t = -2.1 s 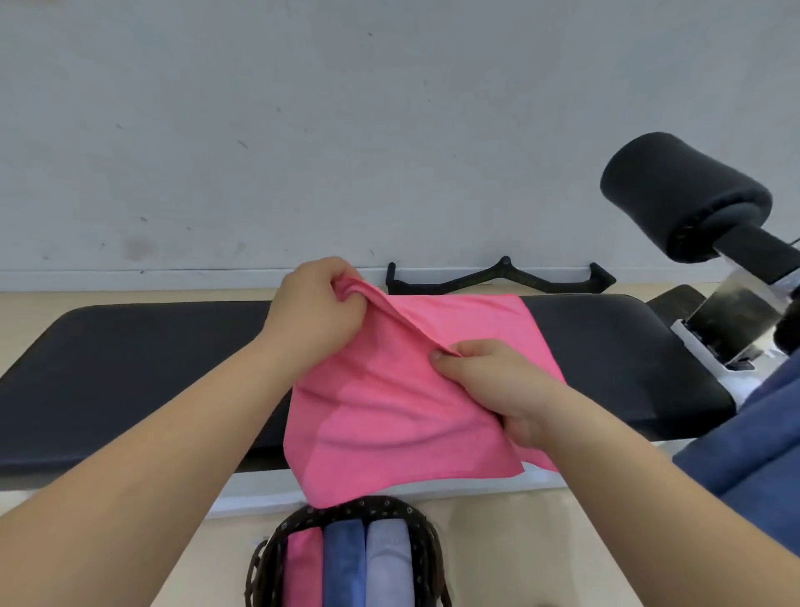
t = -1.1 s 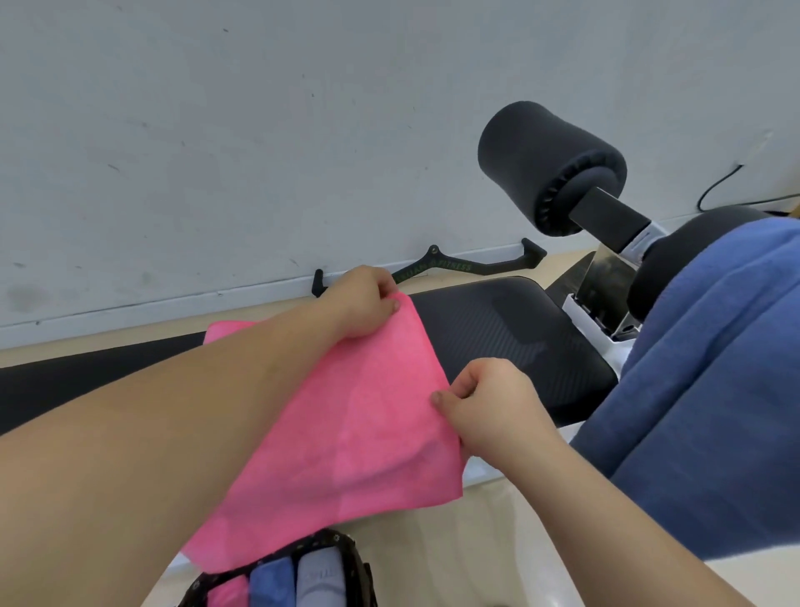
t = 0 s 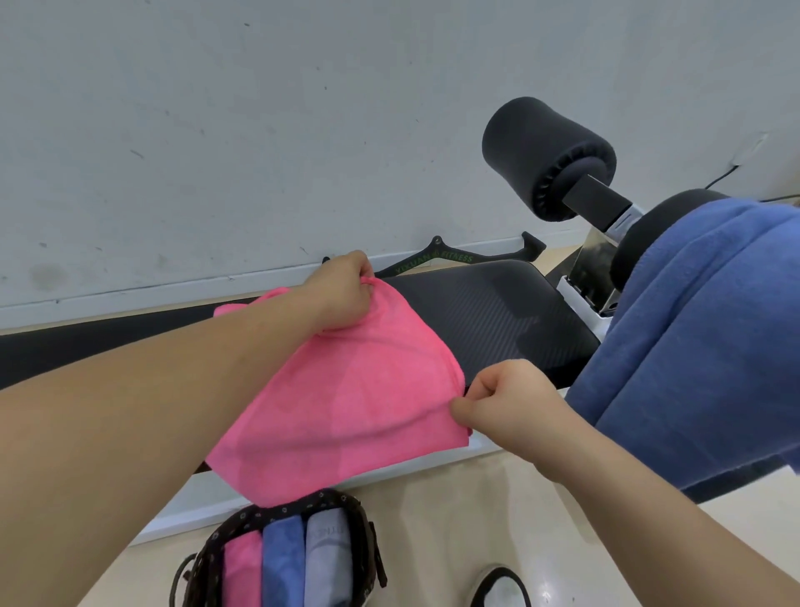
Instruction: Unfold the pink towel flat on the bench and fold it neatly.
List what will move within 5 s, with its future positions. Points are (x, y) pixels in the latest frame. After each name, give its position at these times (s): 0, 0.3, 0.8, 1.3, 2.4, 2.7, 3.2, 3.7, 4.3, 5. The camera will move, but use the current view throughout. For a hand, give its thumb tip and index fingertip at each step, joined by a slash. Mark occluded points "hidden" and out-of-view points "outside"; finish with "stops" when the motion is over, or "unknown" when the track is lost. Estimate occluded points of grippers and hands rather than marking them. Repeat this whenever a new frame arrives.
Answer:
pink towel: (344, 394) (349, 388) (343, 389) (347, 386) (131, 454) (200, 419) (219, 407) (218, 412) (231, 395) (198, 394)
left hand: (360, 282)/(367, 282) (367, 280)/(372, 279) (361, 277)/(369, 275) (354, 263)/(365, 257) outside (37, 349)/(32, 343) (74, 335)/(73, 335) (64, 347)/(87, 344) (87, 335)/(100, 341) (91, 375)/(86, 391)
right hand: (463, 409)/(480, 423) (463, 387)/(484, 397) (438, 402)/(460, 414) (454, 386)/(457, 383) (341, 262)/(297, 244) (322, 292)/(292, 278) (311, 302)/(309, 291) (321, 300)/(314, 304) (307, 296)/(306, 292) (209, 373)/(208, 354)

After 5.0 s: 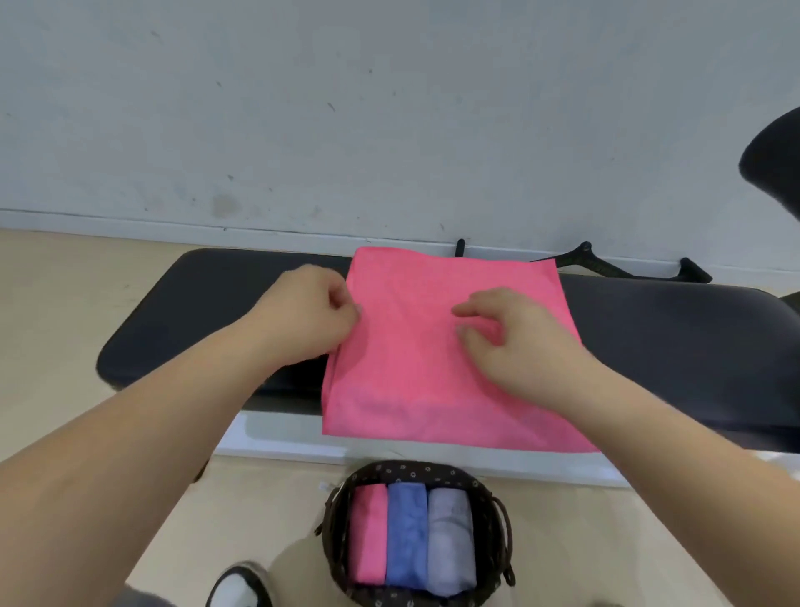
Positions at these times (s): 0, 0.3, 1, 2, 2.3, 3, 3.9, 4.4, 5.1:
pink towel: (444, 350) (453, 340) (455, 341) (452, 328) (457, 348) (453, 350) (434, 342) (420, 341) (487, 364)
left hand: (353, 306)/(347, 320) (377, 365)/(335, 380) (364, 363)/(356, 349) (308, 378)/(351, 360) (311, 383)/(335, 398) (323, 294)/(324, 314) (352, 314)/(350, 303) (345, 276)/(341, 292) (482, 280)/(476, 301)
right hand: (463, 333)/(453, 313) (432, 420)/(438, 345) (453, 457)/(439, 342) (541, 405)/(495, 355) (605, 429)/(611, 435) (580, 318)/(572, 326) (475, 315)/(480, 278) (426, 378)/(428, 319) (529, 306)/(537, 336)

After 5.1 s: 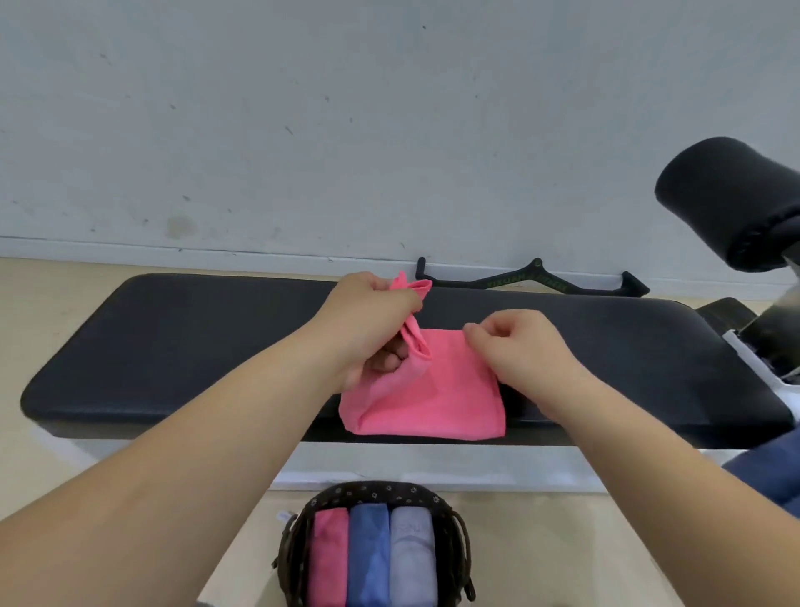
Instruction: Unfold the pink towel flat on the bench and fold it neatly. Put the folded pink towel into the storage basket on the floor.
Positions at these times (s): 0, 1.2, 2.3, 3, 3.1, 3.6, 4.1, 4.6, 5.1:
pink towel: (431, 382) (439, 376) (397, 372) (423, 341) (424, 340) (418, 392) (349, 555) (358, 549) (331, 534)
left hand: (422, 301)/(417, 322) (426, 365)/(398, 361) (375, 343)/(377, 329) (454, 390)/(438, 367) (460, 377)/(448, 369) (428, 413)/(418, 396) (359, 574)/(367, 503) (348, 570)/(347, 545) (316, 565)/(316, 545)
right hand: (469, 324)/(478, 352) (465, 328)/(469, 306) (378, 404)/(398, 335) (462, 345)/(451, 333) (450, 341)/(442, 342) (434, 354)/(448, 388) (366, 504)/(345, 497) (363, 520)/(362, 515) (333, 575)/(326, 565)

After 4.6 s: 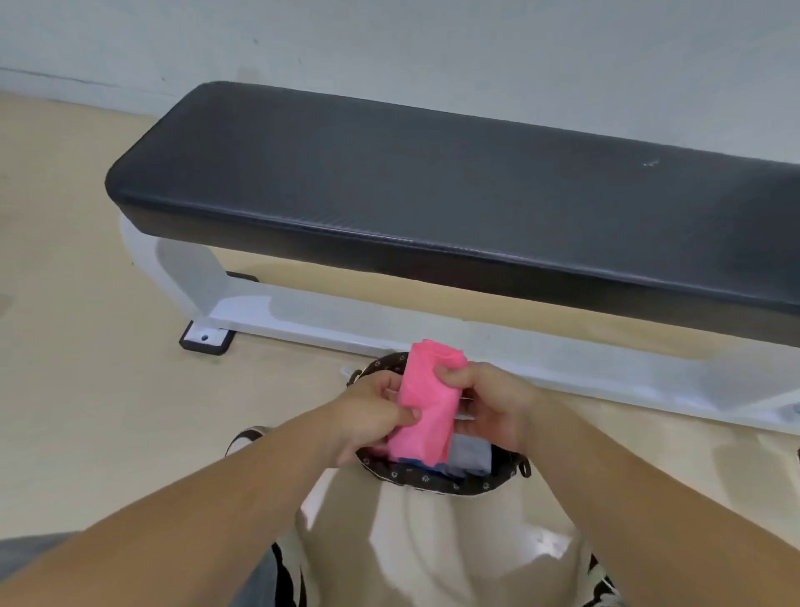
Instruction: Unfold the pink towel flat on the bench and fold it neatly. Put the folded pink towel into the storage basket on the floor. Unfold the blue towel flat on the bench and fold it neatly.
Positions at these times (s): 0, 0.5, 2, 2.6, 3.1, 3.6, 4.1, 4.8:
pink towel: (428, 400) (394, 393) (389, 385) (391, 409) stops
blue towel: outside outside outside outside outside outside outside (461, 327)
left hand: (414, 418)/(414, 398) (378, 413)/(379, 397) (385, 443)/(407, 399) (648, 341)/(685, 325) outside outside outside (721, 93)/outside
right hand: (434, 377)/(431, 375) (391, 427)/(386, 418) (449, 407)/(441, 405) (697, 342)/(683, 362) outside unknown

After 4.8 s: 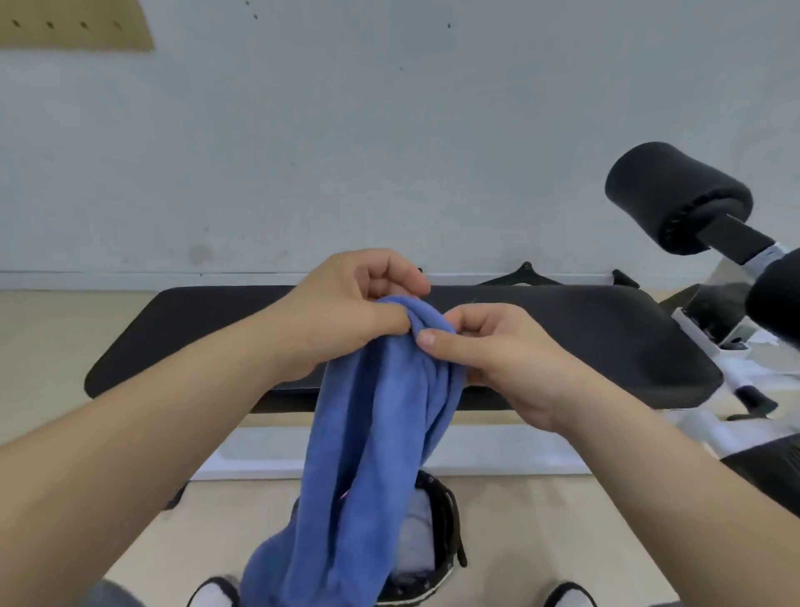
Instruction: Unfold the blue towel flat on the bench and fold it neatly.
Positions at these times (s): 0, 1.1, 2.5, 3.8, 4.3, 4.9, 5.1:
blue towel: (369, 438) (399, 395) (414, 381) (440, 345) (417, 347) (409, 349) (400, 351)
left hand: (399, 322)/(424, 295) (305, 318)/(306, 320) (265, 312)/(280, 317) (230, 358)/(233, 344) (183, 352)/(199, 325) (294, 342)/(310, 329) (360, 349)/(375, 337)
right hand: (423, 339)/(430, 352) (467, 321)/(479, 315) (508, 290)/(506, 308) (298, 370)/(306, 331) (254, 373)/(274, 337) (348, 335)/(362, 319) (404, 335)/(432, 323)

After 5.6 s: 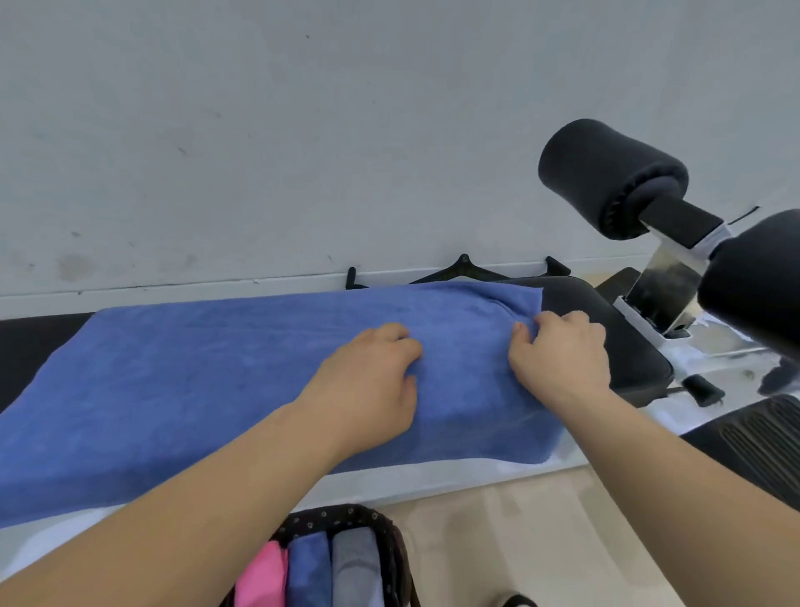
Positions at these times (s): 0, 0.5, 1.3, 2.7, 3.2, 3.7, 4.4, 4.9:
blue towel: (294, 375) (403, 400) (433, 402) (355, 374) (330, 378) (357, 365) (286, 373) (331, 359)
left hand: (404, 373)/(411, 365) (503, 304)/(504, 305) (520, 274)/(511, 254) (389, 292)/(403, 289) (282, 359)/(278, 344) (105, 374)/(60, 380) outside (199, 383)/(216, 361)
right hand: (523, 325)/(533, 335) (541, 337)/(540, 348) (576, 351)/(584, 365) (522, 274)/(530, 275) (349, 330)/(357, 320) (244, 385)/(263, 370) (91, 437)/(115, 398) (160, 341)/(163, 375)

